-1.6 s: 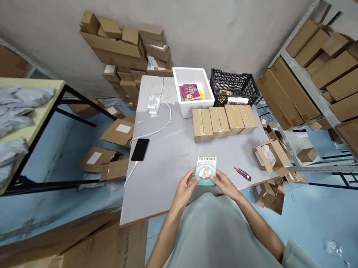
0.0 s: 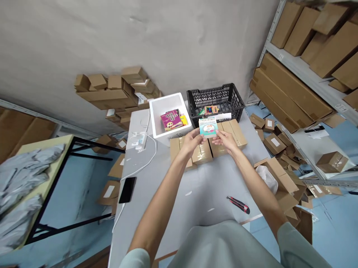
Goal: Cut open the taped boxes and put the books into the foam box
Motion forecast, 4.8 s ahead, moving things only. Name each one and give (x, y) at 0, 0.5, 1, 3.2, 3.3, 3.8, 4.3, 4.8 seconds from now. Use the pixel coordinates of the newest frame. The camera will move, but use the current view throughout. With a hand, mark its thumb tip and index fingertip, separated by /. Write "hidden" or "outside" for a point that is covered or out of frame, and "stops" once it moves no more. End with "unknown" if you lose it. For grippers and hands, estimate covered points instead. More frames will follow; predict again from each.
small teal book: (208, 128) (222, 110) hidden hidden hidden hidden hidden hidden
open cardboard box with white wrapping: (275, 182) (275, 182) (268, 176) (336, 208) (330, 207) (330, 224) stops
left hand: (205, 133)/(204, 127) (216, 159)/(217, 155) (265, 191)/(258, 189) outside outside (305, 237)/(294, 235) outside/(233, 252) (211, 236)/(212, 222)
right hand: (213, 128)/(213, 133) (233, 157)/(232, 154) (290, 184)/(292, 182) outside outside (353, 237)/(338, 232) (278, 238)/(268, 225) (250, 201)/(251, 189)

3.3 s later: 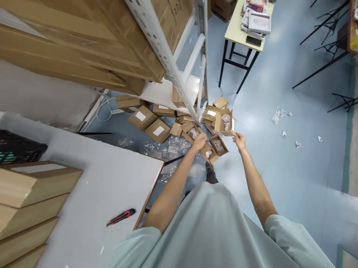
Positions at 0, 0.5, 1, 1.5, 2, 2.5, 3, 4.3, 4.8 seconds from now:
open cardboard box with white wrapping: (225, 122) (231, 132) stops
taped cardboard box with white label: (39, 184) (39, 184) (39, 184) (39, 184) (24, 182) (38, 174) (74, 219) outside outside
taped cardboard box: (27, 240) (27, 240) (27, 240) (27, 240) (27, 240) (27, 240) (27, 240) outside outside
taped cardboard box: (32, 214) (32, 214) (32, 214) (32, 214) (32, 214) (32, 214) (32, 214) outside outside
left hand: (208, 137)/(207, 135) (156, 208)/(165, 203) outside outside outside outside outside outside outside
right hand: (234, 133)/(233, 133) (190, 164)/(194, 162) outside/(101, 253) outside/(54, 250) (13, 223)/(18, 192) (27, 211)/(24, 188) outside/(36, 255) unknown

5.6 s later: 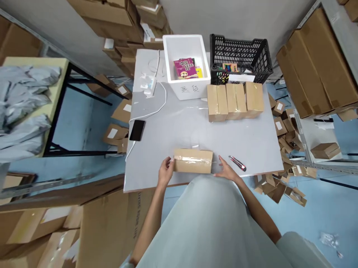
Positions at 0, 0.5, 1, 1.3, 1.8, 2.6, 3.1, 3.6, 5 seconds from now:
taped cardboard box with white label: (193, 161) (203, 160) (204, 154) (204, 154) (204, 157) (205, 156) stops
left hand: (173, 159)/(171, 156) (183, 168)/(181, 162) (186, 165)/(184, 157) (189, 174)/(187, 167) (185, 166)/(182, 160) (196, 175)/(189, 162) (190, 167)/(186, 157) (184, 170)/(187, 166) (181, 169)/(189, 163)
right hand: (213, 175)/(217, 155) (212, 163)/(214, 155) (214, 162)/(218, 156) (214, 169)/(217, 161) (221, 159)/(222, 153) (218, 172)/(219, 160) (220, 160)/(219, 151) (223, 167)/(222, 160) (222, 167)/(221, 157)

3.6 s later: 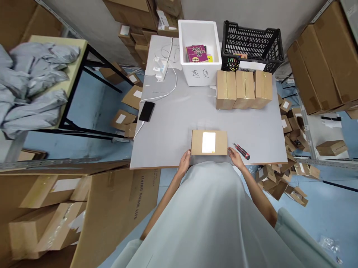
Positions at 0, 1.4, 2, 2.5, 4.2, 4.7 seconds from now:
taped cardboard box with white label: (209, 142) (210, 140) (210, 139) (210, 139) (228, 133) (202, 139)
right hand: (227, 152)/(226, 146) (226, 151)/(226, 143) (226, 143)/(225, 136) (225, 148)/(224, 144) (246, 140)/(246, 133) (220, 144)/(218, 139)

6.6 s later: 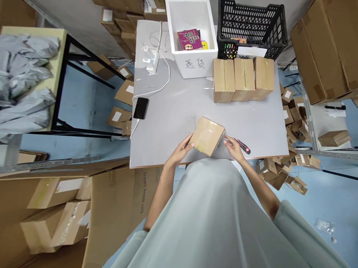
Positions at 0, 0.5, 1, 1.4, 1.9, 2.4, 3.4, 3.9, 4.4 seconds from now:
taped cardboard box with white label: (208, 136) (201, 150) (210, 141) stops
red and black utility knife: (243, 146) (243, 146) (236, 140) (239, 143) (215, 141) (198, 145) (200, 145) (244, 137) hidden
left hand: (195, 143)/(196, 133) (178, 144)/(176, 144) (191, 136)/(196, 137) (196, 146)/(190, 134) (200, 150)/(196, 138) (200, 150)/(197, 137) (200, 150)/(197, 137) (199, 149)/(195, 137) (196, 149)/(191, 139)
right hand: (224, 141)/(223, 135) (220, 141)/(218, 143) (234, 137)/(234, 137) (241, 147)/(242, 143) (222, 143)/(218, 137) (209, 145)/(205, 140) (209, 143)/(206, 143) (249, 137)/(244, 138) unknown

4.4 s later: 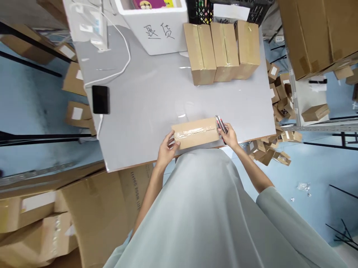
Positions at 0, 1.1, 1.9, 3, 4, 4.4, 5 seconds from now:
taped cardboard box with white label: (196, 132) (184, 136) (183, 136) (183, 133) (180, 128) stops
red and black utility knife: hidden (211, 129) (213, 135) (220, 145) (210, 130) stops
left hand: (179, 141)/(173, 130) (194, 133)/(193, 119) (198, 135)/(195, 122) (194, 129)/(191, 117) (191, 128)/(186, 113) (191, 127)/(190, 114) (186, 128)/(195, 112)

